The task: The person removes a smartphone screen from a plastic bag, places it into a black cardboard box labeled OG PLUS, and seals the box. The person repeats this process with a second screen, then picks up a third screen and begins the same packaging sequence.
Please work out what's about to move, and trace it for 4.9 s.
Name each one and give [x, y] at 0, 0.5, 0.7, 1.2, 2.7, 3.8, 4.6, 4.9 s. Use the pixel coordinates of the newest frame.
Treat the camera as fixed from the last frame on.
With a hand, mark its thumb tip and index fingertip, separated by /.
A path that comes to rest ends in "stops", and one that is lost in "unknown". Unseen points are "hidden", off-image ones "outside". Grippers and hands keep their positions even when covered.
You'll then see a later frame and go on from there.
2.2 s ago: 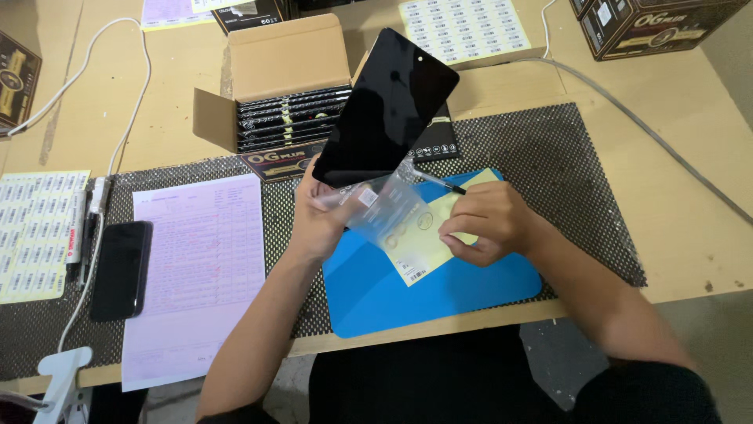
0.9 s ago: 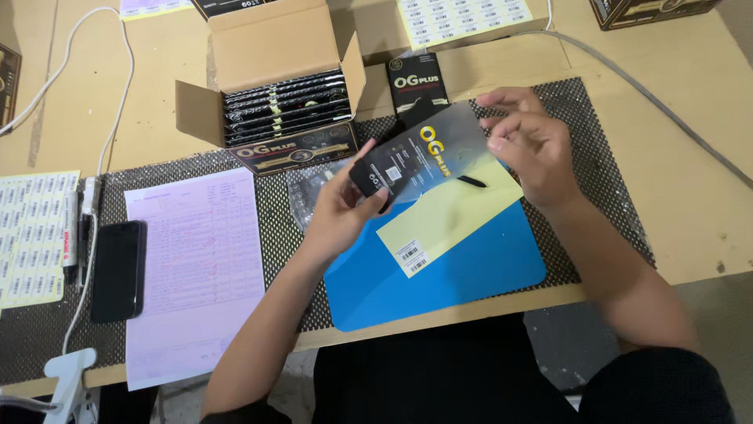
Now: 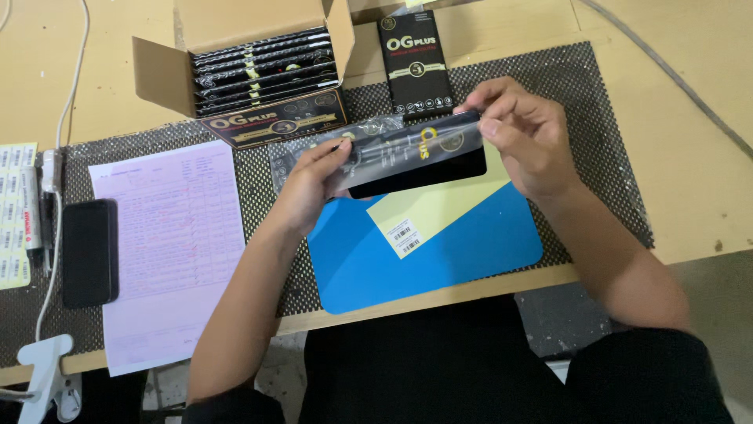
smartphone screen with pink back: [418, 167] [420, 156] [401, 128] [388, 77] [408, 111] [418, 139] [419, 151] [410, 159]
clear OG PLUS protective film: [409, 151] [428, 144] [422, 126] [433, 147] [408, 114] [418, 139] [419, 151] [410, 159]
left hand: [351, 146]/[369, 149] [365, 153]/[354, 185] [361, 148]/[377, 142] [367, 163]/[344, 108] [385, 168]/[373, 126] [405, 174]/[404, 164] [380, 170]/[389, 193] [387, 162]/[404, 189]
right hand: [486, 126]/[486, 133] [499, 103]/[495, 112] [501, 105]/[497, 113] [514, 92]/[511, 93] [445, 119]/[422, 101] [436, 149]/[424, 144] [440, 159]/[422, 149] [433, 159]/[414, 154]

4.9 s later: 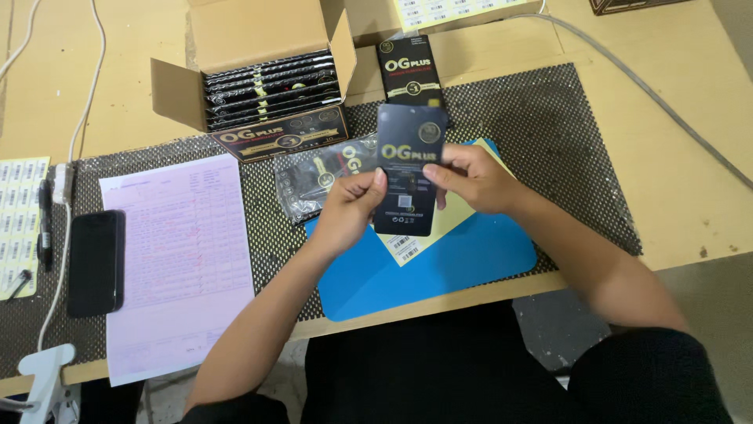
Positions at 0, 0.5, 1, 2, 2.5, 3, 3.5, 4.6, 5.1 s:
smartphone screen with pink back: [408, 170] [397, 159] [403, 195] [419, 215] [399, 154] [334, 150] [336, 128] [340, 132] [346, 129]
clear OG PLUS protective film: [408, 170] [397, 159] [403, 195] [419, 215] [399, 154] hidden hidden hidden hidden
small white barcode sticker: [397, 241] [397, 241] [397, 241] [397, 241] [397, 241] [397, 241] [397, 241] [398, 248] [424, 194]
left hand: [387, 173]/[403, 198] [379, 181]/[397, 184] [378, 166]/[374, 179] [391, 187]/[403, 194] [396, 186]/[369, 152] [321, 161]/[324, 140] [376, 185]/[293, 121] [371, 182]/[300, 122] [371, 179]/[303, 122]
right hand: [430, 170]/[412, 166] [431, 158]/[418, 166] [410, 196]/[398, 193] [445, 135]/[418, 155] [410, 177]/[414, 166] [412, 201]/[414, 205] [408, 238]/[411, 231] [412, 254]/[410, 242] [435, 194]/[437, 190]

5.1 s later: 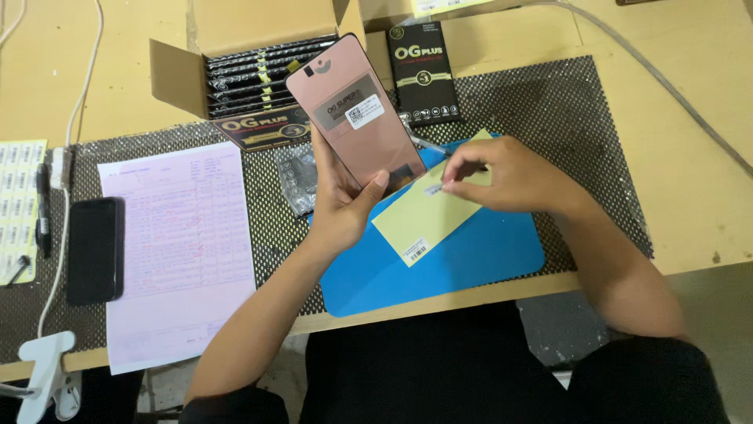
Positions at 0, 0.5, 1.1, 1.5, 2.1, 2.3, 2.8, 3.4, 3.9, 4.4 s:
smartphone screen with pink back: [355, 118] [368, 142] [392, 164] [392, 171] [396, 175] [386, 174] [380, 171] stops
clear pen with black grip: [433, 146] [433, 146] [433, 146] [433, 146] [433, 146] [441, 151] [462, 118] [466, 162] [458, 161] [458, 163]
small white barcode sticker: [434, 188] [432, 167] [411, 189] [409, 185] [406, 188] [398, 184] [392, 175] stops
left hand: [380, 172]/[310, 109] [384, 179]/[343, 118] [360, 166]/[370, 128] [365, 175]/[358, 137] [370, 169]/[353, 142] [366, 153]/[343, 139] [358, 148]/[349, 148] [363, 151]/[348, 151] [359, 153]/[333, 161] [360, 151]/[333, 161]
right hand: [445, 189]/[448, 185] [444, 162]/[447, 154] [421, 181]/[425, 180] [423, 174]/[442, 151] [415, 175]/[402, 158] [450, 152]/[461, 139] [481, 161]/[473, 154] [412, 163]/[426, 162] [407, 158]/[422, 164] [407, 159]/[422, 167]

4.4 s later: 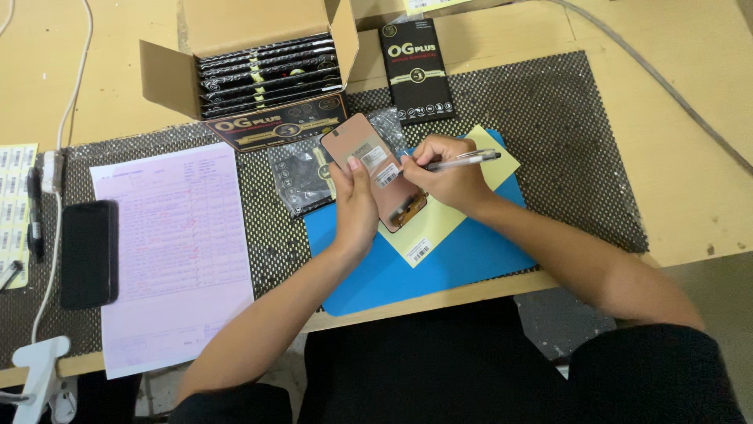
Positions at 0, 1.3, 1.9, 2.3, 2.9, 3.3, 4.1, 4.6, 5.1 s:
smartphone screen with pink back: [374, 173] [373, 173] [389, 163] [424, 188] [478, 116] [498, 107] [391, 202] [419, 108] [423, 146]
clear plastic bag: [312, 172] [312, 172] [312, 172] [312, 172] [352, 166] [389, 208] [391, 198] [420, 105] [427, 134]
clear pen with black grip: [454, 161] [453, 163] [451, 127] [444, 125] [433, 122] stops
small white barcode sticker: [387, 175] [385, 176] [400, 169] [431, 204] [480, 132] [495, 130] [392, 218] [408, 124] hidden
left hand: [357, 151]/[329, 161] [355, 146]/[329, 155] [397, 175]/[365, 136] [425, 198]/[431, 167] [363, 159]/[353, 141] [390, 179]/[376, 183] [399, 167]/[370, 150] [400, 169]/[408, 138] [349, 142]/[367, 129]
right hand: [403, 158]/[418, 166] [402, 158]/[418, 165] [450, 142]/[458, 120] [443, 145]/[427, 118] [514, 62]/[504, 49] [553, 57]/[548, 38] [418, 179]/[407, 140] [486, 92]/[483, 80] [469, 126]/[461, 110]

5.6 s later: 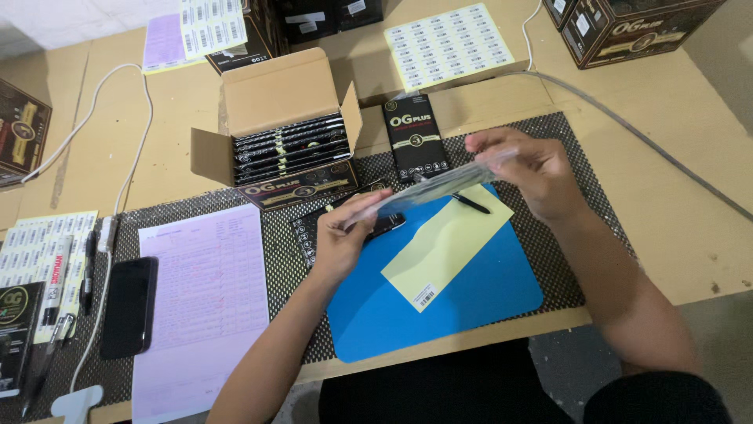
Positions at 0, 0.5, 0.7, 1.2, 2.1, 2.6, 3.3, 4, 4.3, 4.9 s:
smartphone screen with pink back: [429, 188] [435, 200] [432, 214] [452, 215] [426, 212] [423, 229] [478, 133] [487, 147] [451, 161] hidden
clear OG PLUS protective film: [428, 202] [435, 200] [432, 214] hidden hidden hidden [478, 133] [487, 147] [451, 161] hidden
clear plastic bag: [429, 188] [440, 192] [436, 205] [449, 211] [419, 213] [414, 230] [474, 136] [486, 151] [452, 162] hidden
black OG PLUS sleeve: [345, 224] [345, 224] [345, 224] [345, 224] [345, 224] [345, 224] [348, 218] [381, 225] [375, 222] [367, 220]
left hand: [380, 213]/[384, 195] [379, 215]/[385, 186] [362, 211]/[377, 194] [372, 226]/[377, 226] [414, 243]/[419, 227] [406, 233]/[418, 231] [383, 244]/[354, 190] [431, 250]/[377, 185] [430, 240]/[367, 183] [416, 234]/[365, 181]
right hand: [488, 162]/[476, 154] [479, 165]/[468, 146] [484, 169]/[470, 152] [577, 218]/[497, 194] [449, 170]/[440, 153] [439, 246]/[411, 198] [468, 167]/[458, 167] [466, 169]/[451, 150] [438, 202]/[424, 181] [415, 219]/[420, 197]

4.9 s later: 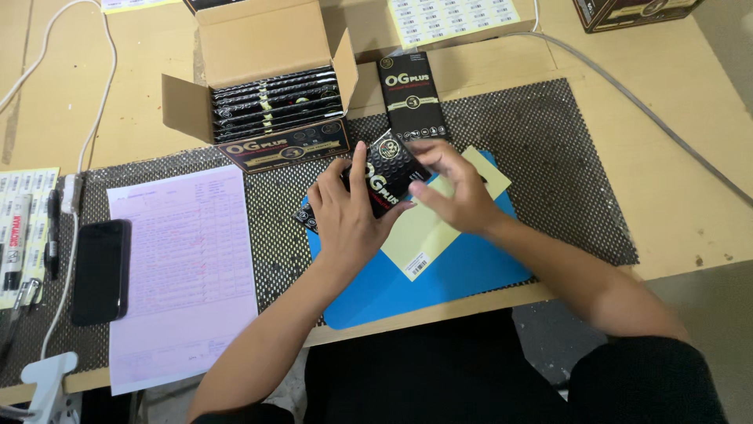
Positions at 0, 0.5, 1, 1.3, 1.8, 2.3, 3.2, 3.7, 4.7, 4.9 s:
black OG PLUS sleeve: [367, 185] [299, 133] [286, 99] [284, 98] [281, 105] hidden hidden hidden hidden hidden
black OG PLUS sleeve: [412, 99] [412, 99] [412, 99] [412, 99] [412, 99] [412, 99] [412, 99] [411, 98] [361, 182] [363, 180]
left hand: [412, 204]/[360, 144] [298, 151]/[262, 147] [267, 112]/[272, 75] [220, 116]/[254, 65] [299, 125]/[295, 101] [276, 128]/[273, 119] [321, 131]/[306, 95] [328, 126]/[310, 88] [389, 197]/[382, 152] [389, 194]/[396, 154]
right hand: [412, 188]/[418, 164] [432, 172]/[434, 130] [428, 164]/[410, 153] [425, 163]/[408, 167] [420, 169]/[407, 173] [417, 167]/[411, 173] [418, 172]/[416, 178] [437, 128]/[446, 120] [436, 192]/[398, 167] [432, 167]/[436, 190]

